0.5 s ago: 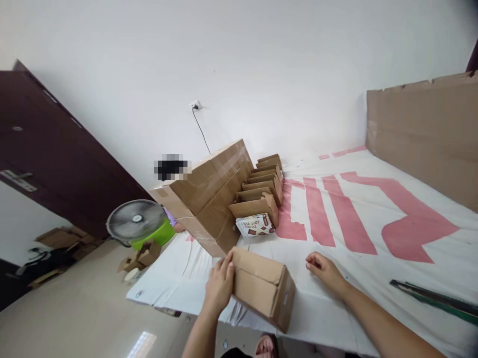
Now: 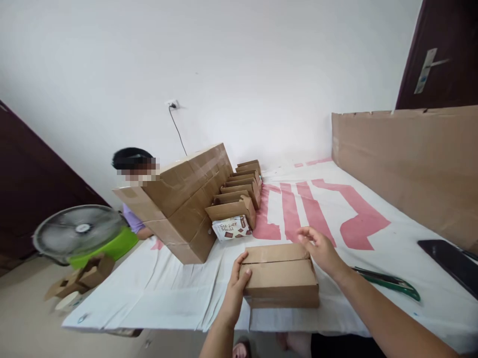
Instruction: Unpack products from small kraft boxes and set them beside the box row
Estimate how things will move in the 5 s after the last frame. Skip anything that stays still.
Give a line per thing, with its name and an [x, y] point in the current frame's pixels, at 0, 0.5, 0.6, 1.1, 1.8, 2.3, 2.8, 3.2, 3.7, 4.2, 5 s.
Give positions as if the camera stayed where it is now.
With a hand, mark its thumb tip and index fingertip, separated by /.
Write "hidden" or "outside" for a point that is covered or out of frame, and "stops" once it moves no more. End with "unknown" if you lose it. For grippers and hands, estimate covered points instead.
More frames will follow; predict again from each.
small kraft box: [279, 275] [272, 271] [270, 271] [269, 269] [270, 271] [269, 273] [268, 269] [269, 269] [263, 268] [269, 271] [266, 271]
green utility knife: [388, 282] [388, 282] [388, 282] [388, 282] [374, 277] [260, 249] [299, 252] [361, 278] hidden hidden [318, 273]
right hand: [298, 236]/[296, 234] [263, 297]/[257, 253] [262, 291]/[257, 253] [262, 296]/[253, 292] [377, 281]/[364, 268] [264, 248]/[259, 247] [300, 249]/[293, 254] [360, 279]/[353, 270] [282, 250]/[275, 248] [267, 259]/[268, 262] [270, 253]/[267, 256]

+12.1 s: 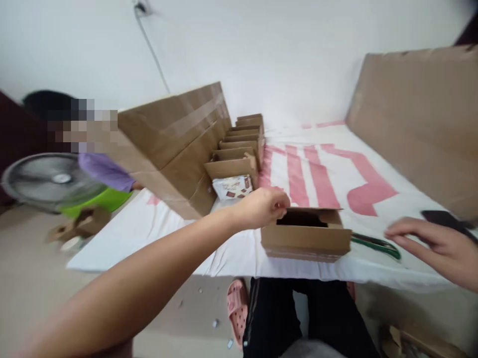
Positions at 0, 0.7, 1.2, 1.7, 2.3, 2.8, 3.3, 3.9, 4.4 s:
small kraft box: [305, 235] [312, 234] [307, 231] [303, 231] [303, 229] [303, 236] [307, 245] [290, 233] [285, 225]
red snack packet: hidden hidden [339, 237] [339, 237] [339, 237] [323, 251] [334, 255] [348, 211] [371, 177]
left hand: [281, 210]/[289, 211] [294, 246]/[293, 227] [269, 246]/[267, 227] [274, 224]/[277, 203] [294, 254]/[276, 206] [301, 263]/[284, 236] [299, 282]/[292, 263] [264, 241]/[265, 239] [301, 211]/[274, 156]

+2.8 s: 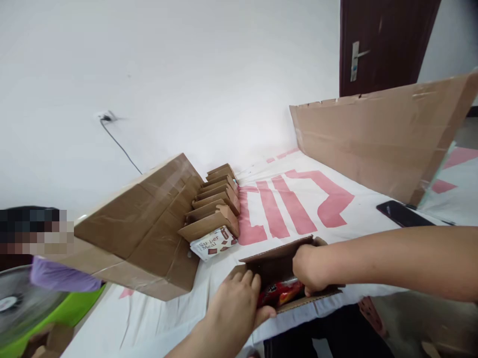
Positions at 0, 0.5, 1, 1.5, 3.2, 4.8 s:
small kraft box: [284, 273] [293, 281] [274, 274] [261, 270] [252, 249] hidden
red snack packet: [282, 291] [286, 293] [261, 259] [258, 234] [223, 203] hidden
left hand: [277, 310]/[259, 284] [284, 333]/[276, 311] [239, 299]/[243, 295] [257, 257]/[225, 215] unknown
right hand: [312, 302]/[314, 288] [308, 283]/[296, 274] [290, 235]/[294, 240] [281, 210]/[292, 218] [231, 202]/[234, 197] unknown

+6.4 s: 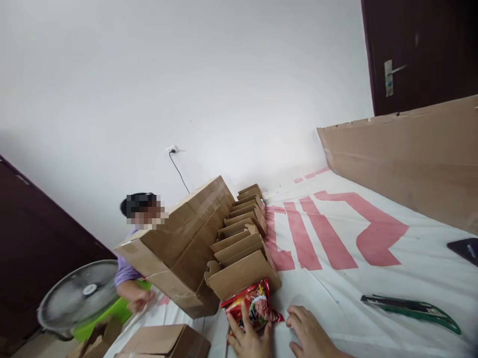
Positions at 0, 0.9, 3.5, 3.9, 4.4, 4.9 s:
small kraft box: [166, 344] [166, 344] [327, 353] [323, 333] [306, 336] [303, 350]
green utility knife: [412, 310] [412, 310] [412, 310] [412, 310] [381, 272] [292, 305]
red snack packet: [250, 307] [243, 287] [242, 278] stops
left hand: [261, 318]/[243, 306] [252, 293]/[236, 285] [270, 310]/[268, 295] [281, 318]/[284, 300] [284, 324]/[286, 301] [285, 327]/[284, 299]
right hand: [299, 351]/[286, 330] [290, 338]/[291, 335] [339, 294]/[332, 294] [361, 280]/[357, 279] [392, 282]/[377, 266] [296, 303]/[294, 302]

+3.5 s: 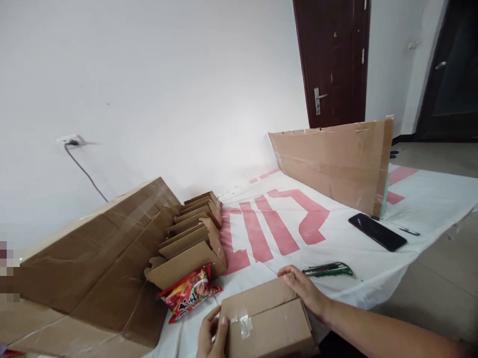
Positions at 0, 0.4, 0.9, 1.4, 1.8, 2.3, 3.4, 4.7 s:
small kraft box: [265, 323] [273, 311] [274, 312] [273, 320] [277, 319] [277, 317] [278, 320] [276, 311]
green utility knife: [329, 270] [329, 270] [314, 247] [246, 297] [250, 287] [257, 284] [259, 294] [319, 251]
left hand: [224, 315]/[222, 301] [235, 317]/[238, 299] [238, 322]/[240, 299] [238, 325]/[238, 298] [238, 324]/[238, 299] [238, 322]/[239, 299] [242, 322]/[238, 298] [232, 319]/[237, 299]
right hand: [284, 275]/[279, 278] [300, 258]/[298, 259] [319, 254]/[310, 245] [247, 296]/[246, 296] [248, 287]/[251, 289] [257, 286]/[261, 285] [262, 292]/[262, 292] [324, 255]/[315, 251]

